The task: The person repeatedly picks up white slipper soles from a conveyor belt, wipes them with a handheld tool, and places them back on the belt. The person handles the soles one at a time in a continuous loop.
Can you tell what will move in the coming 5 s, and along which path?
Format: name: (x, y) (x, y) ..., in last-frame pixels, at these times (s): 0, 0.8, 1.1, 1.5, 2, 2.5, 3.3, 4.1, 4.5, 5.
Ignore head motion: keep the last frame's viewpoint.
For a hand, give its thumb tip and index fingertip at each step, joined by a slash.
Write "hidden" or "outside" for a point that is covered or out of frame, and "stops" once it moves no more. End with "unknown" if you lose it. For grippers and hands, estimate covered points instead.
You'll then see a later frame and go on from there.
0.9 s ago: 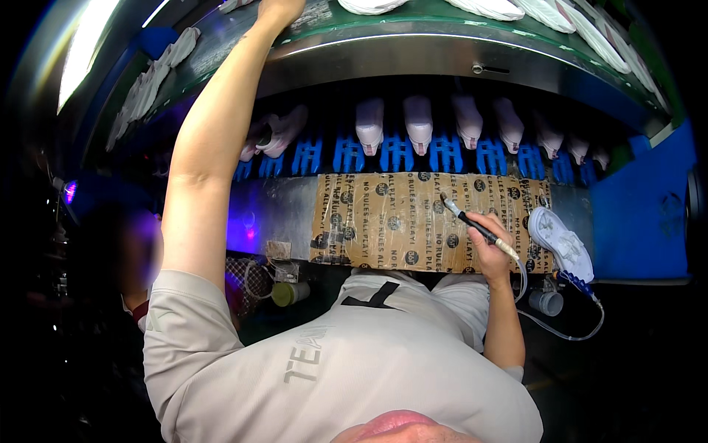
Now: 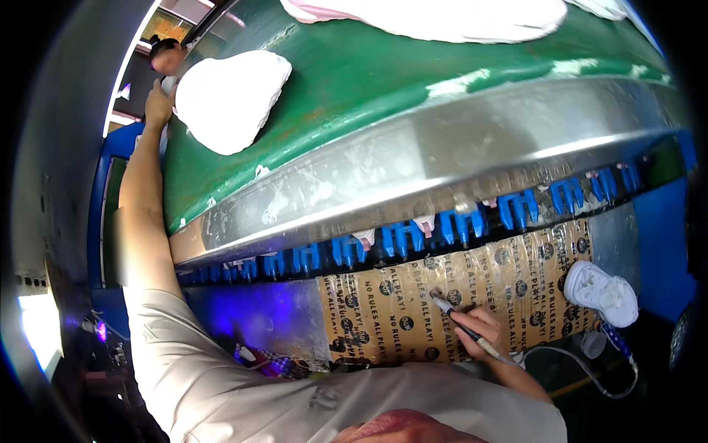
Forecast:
white slipper sole: (168, 86) (152, 200) (281, 335) (387, 348) (380, 343) (351, 341) (352, 343) (388, 355) (375, 357) (385, 348)
black-handled brush with hose: (465, 326) (468, 306) (486, 302) (430, 356) (395, 368) (376, 392) (398, 401) (431, 409) (449, 405) (408, 418)
left hand: (178, 84)/(162, 80) (127, 254)/(128, 226) (231, 312)/(254, 294) (349, 325)/(395, 319) (340, 320)/(376, 312) (308, 317)/(345, 306) (297, 329)/(359, 313) (417, 359)/(416, 323) (403, 360)/(399, 325) (414, 345)/(413, 318)
right hand: (457, 331)/(456, 316) (461, 310)/(458, 297) (475, 303)/(474, 290) (420, 360)/(415, 347) (381, 367)/(368, 361) (366, 396)/(351, 393) (392, 407)/(376, 399) (425, 407)/(403, 407) (441, 407)/(420, 405) (401, 417)/(387, 411)

